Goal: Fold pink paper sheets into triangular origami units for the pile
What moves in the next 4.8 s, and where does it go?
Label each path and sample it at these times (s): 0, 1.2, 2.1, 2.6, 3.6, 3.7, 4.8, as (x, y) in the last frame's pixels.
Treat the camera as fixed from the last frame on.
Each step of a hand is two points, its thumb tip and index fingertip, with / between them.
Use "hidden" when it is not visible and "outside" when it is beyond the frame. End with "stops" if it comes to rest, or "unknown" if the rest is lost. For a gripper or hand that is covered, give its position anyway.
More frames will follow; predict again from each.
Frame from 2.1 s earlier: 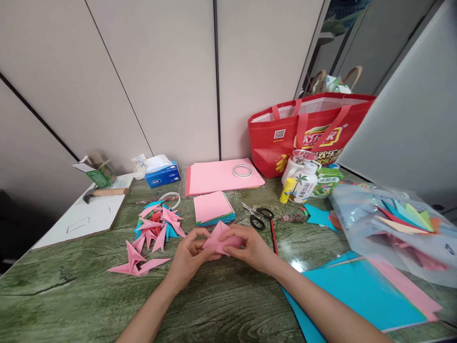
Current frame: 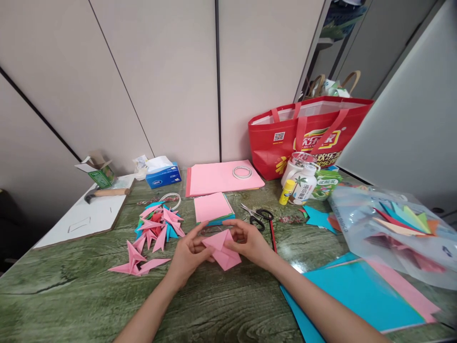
folded pink origami paper: (222, 250) (210, 249) (210, 249) (215, 254) (218, 262) stops
left hand: (216, 248)/(210, 223) (215, 241)/(217, 245) (216, 243)/(217, 248) (220, 248)/(224, 255) (229, 258)/(226, 264) (228, 256)/(226, 265) (224, 252)/(220, 263)
right hand: (224, 243)/(222, 226) (219, 249)/(219, 251) (219, 248)/(212, 235) (220, 251)/(218, 245) (220, 241)/(223, 248) (221, 240)/(223, 247) (219, 249)/(218, 243)

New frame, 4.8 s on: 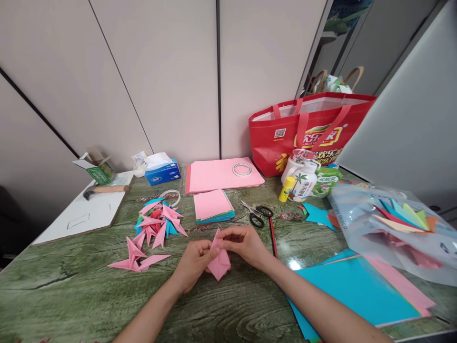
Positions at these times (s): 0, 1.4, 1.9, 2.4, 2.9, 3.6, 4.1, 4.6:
folded pink origami paper: (218, 258) (223, 262) (222, 258) (222, 259) (215, 252) (212, 246) (214, 248) (218, 256)
left hand: (223, 248)/(219, 259) (231, 259)/(224, 267) (228, 254)/(224, 260) (228, 253)/(230, 263) (221, 247)/(223, 253) (216, 240)/(217, 247) (220, 245)/(218, 251) (223, 249)/(224, 260)
right hand: (218, 245)/(217, 239) (221, 234)/(224, 241) (222, 234)/(227, 248) (222, 235)/(223, 244) (218, 237)/(225, 250) (217, 247)/(219, 248) (217, 240)/(220, 248) (221, 239)/(220, 247)

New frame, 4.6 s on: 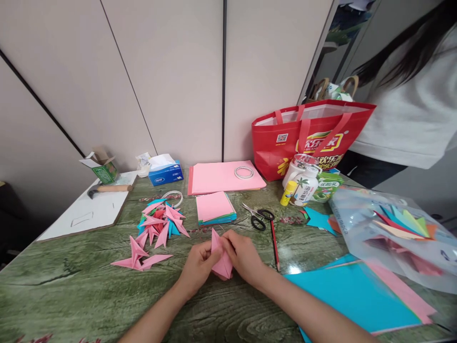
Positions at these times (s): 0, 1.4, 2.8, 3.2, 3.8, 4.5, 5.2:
folded pink origami paper: (221, 256) (218, 247) (220, 251) (220, 250) (218, 248) (216, 253) (217, 255)
left hand: (226, 250)/(227, 261) (217, 243)/(214, 241) (218, 245)/(218, 244) (218, 243)/(217, 242) (214, 239)/(214, 239) (217, 243)/(216, 241) (218, 246)/(218, 248)
right hand: (223, 240)/(222, 248) (221, 241)/(222, 237) (220, 244)/(216, 242) (220, 242)/(219, 244) (220, 246)/(220, 235) (220, 247)/(220, 245) (220, 247)/(224, 253)

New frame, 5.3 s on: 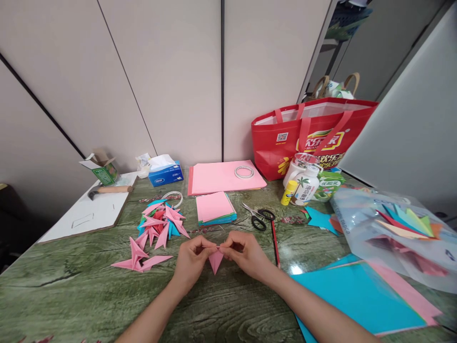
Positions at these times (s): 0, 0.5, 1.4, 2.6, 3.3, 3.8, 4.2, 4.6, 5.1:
folded pink origami paper: (216, 257) (217, 233) (218, 236) (211, 245) (210, 248) (218, 252) (219, 253) (219, 246) (216, 243)
left hand: (218, 248)/(216, 252) (211, 237)/(213, 226) (220, 244)/(218, 236) (215, 243)/(215, 242) (213, 248)/(212, 243) (222, 249)/(219, 249) (223, 248)/(218, 249) (225, 251)/(223, 241) (220, 243)/(219, 241)
right hand: (219, 249)/(225, 257) (224, 243)/(220, 239) (221, 244)/(226, 240) (220, 247)/(220, 248) (222, 251)/(217, 255) (220, 239)/(224, 256) (219, 244)/(224, 255) (219, 238)/(224, 249) (217, 240)/(225, 254)

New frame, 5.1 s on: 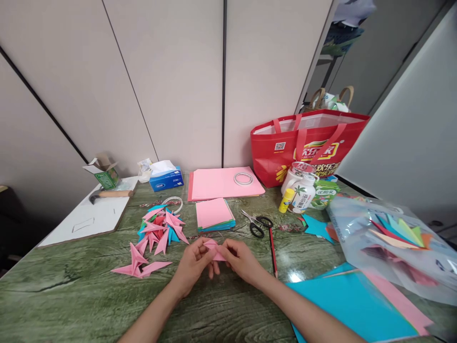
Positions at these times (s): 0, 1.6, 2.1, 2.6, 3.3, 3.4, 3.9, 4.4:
folded pink origami paper: (216, 251) (212, 242) (213, 241) (212, 242) (220, 246) stops
left hand: (220, 250)/(219, 249) (214, 245)/(211, 246) (216, 246)/(212, 245) (218, 247)/(216, 246) (217, 245)/(223, 250) (216, 244)/(221, 251) (218, 248)/(220, 256) (220, 252)/(216, 262)

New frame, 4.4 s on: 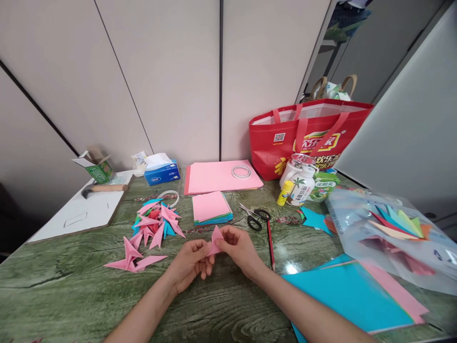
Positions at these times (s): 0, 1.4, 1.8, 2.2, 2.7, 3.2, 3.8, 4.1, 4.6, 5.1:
left hand: (215, 245)/(211, 256) (216, 244)/(212, 254) (213, 244)/(216, 251) (214, 246)/(212, 254) (212, 247)/(213, 248) (212, 246)/(213, 245) (213, 241)/(212, 243) (215, 242)/(212, 242) (213, 242)/(216, 238) (213, 243)/(217, 233)
right hand: (215, 242)/(216, 240) (215, 237)/(218, 238) (212, 243)/(216, 241) (211, 245)/(213, 242) (211, 245)/(214, 242) (214, 241)/(214, 239) (213, 246)/(209, 237) (211, 244)/(211, 238) (216, 238)/(213, 232) (219, 233)/(215, 232)

